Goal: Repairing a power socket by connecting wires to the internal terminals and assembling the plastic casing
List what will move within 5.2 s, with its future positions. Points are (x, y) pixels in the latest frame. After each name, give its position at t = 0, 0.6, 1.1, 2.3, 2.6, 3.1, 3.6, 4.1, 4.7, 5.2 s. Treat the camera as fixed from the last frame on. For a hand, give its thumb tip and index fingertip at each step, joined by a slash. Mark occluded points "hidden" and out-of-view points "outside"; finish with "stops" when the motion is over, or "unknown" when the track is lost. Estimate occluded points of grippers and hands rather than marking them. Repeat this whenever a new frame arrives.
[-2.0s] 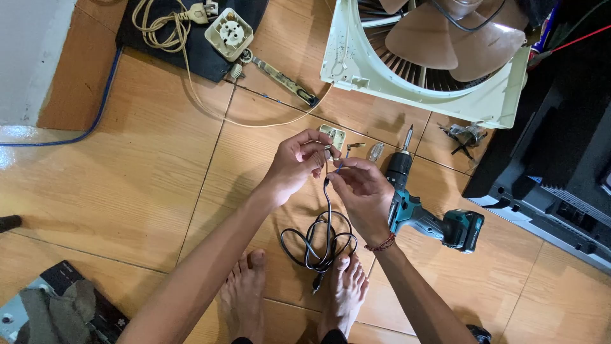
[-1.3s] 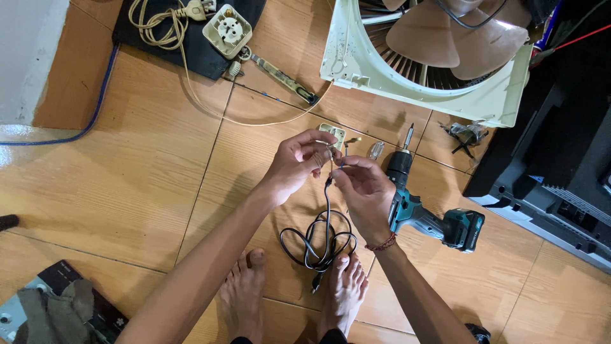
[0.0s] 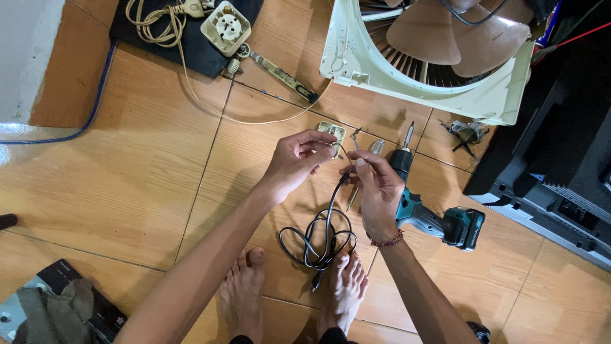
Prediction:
black power cord with brass terminals: (328, 218) (326, 219) (325, 219) (323, 220) (322, 220) (318, 221) (316, 223) (319, 224) (322, 222) (327, 221)
left hand: (334, 152)/(333, 139) (332, 148)/(331, 137) (344, 156)/(343, 143) (332, 145)/(322, 130) (327, 144)/(317, 129) (320, 144)/(316, 132) (320, 154)/(314, 148) (319, 150)/(319, 141) (321, 144)/(321, 142) (323, 144)/(321, 144)
right hand: (361, 160)/(356, 153) (359, 161)/(366, 149) (354, 163)/(349, 157) (367, 154)/(377, 140) (363, 155)/(377, 140) (348, 162)/(364, 148) (345, 164)/(354, 154) (345, 158)/(349, 140) (343, 147)/(343, 134) (344, 146)/(343, 134)

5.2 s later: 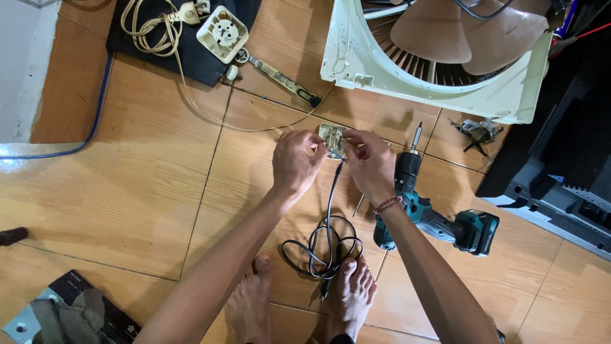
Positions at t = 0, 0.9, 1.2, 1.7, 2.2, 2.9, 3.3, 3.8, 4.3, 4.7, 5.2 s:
left hand: (323, 144)/(321, 145) (321, 146)/(325, 136) (321, 149)/(327, 132) (318, 149)/(330, 131) (321, 146)/(327, 127) (323, 147)/(332, 128) (324, 149)/(332, 131) (326, 151)/(333, 131) (323, 149)/(328, 127) (324, 147)/(328, 124) (321, 148)/(322, 121)

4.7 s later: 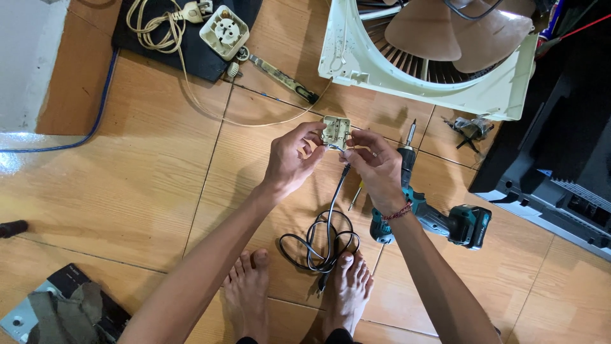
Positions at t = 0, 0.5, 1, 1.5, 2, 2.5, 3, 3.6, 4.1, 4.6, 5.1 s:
left hand: (325, 149)/(329, 127) (322, 150)/(324, 123) (315, 150)/(316, 132) (339, 156)/(341, 150) (349, 157)/(351, 149) (334, 150)/(333, 145) (327, 143)/(329, 141) (332, 144)/(331, 141) (334, 149)/(332, 142) stops
right hand: (348, 153)/(354, 130) (348, 158)/(356, 134) (349, 160)/(356, 135) (348, 162)/(351, 138) (347, 164)/(350, 141) (343, 160)/(350, 136) (333, 171)/(342, 143) (328, 172)/(335, 154) (337, 163)/(339, 148) (336, 159)/(339, 147) (341, 151)/(342, 139)

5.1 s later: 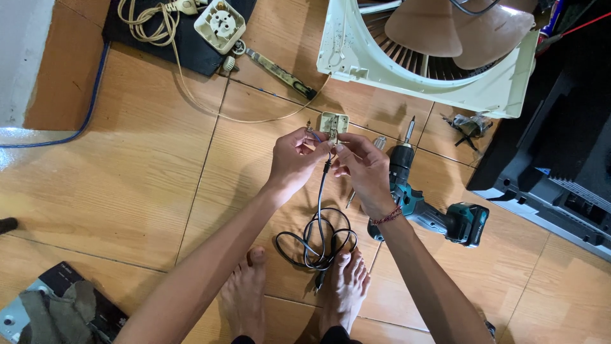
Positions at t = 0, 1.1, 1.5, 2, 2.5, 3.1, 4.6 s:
left hand: (334, 146)/(327, 139) (334, 147)/(329, 140) (332, 146)/(337, 150) (333, 148)/(331, 148) (331, 149)/(328, 147) (326, 144)/(325, 140) (320, 151)/(321, 148)
right hand: (339, 146)/(340, 135) (341, 146)/(340, 136) (345, 144)/(340, 136) (346, 143)/(343, 135) (336, 142)/(340, 130) (341, 133)/(341, 123) (347, 134)/(345, 127)

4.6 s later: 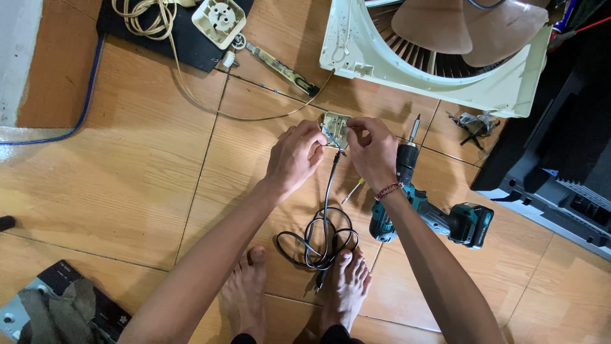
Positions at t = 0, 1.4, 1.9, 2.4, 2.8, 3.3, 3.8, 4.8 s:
left hand: (321, 147)/(322, 144) (340, 143)/(322, 143) stops

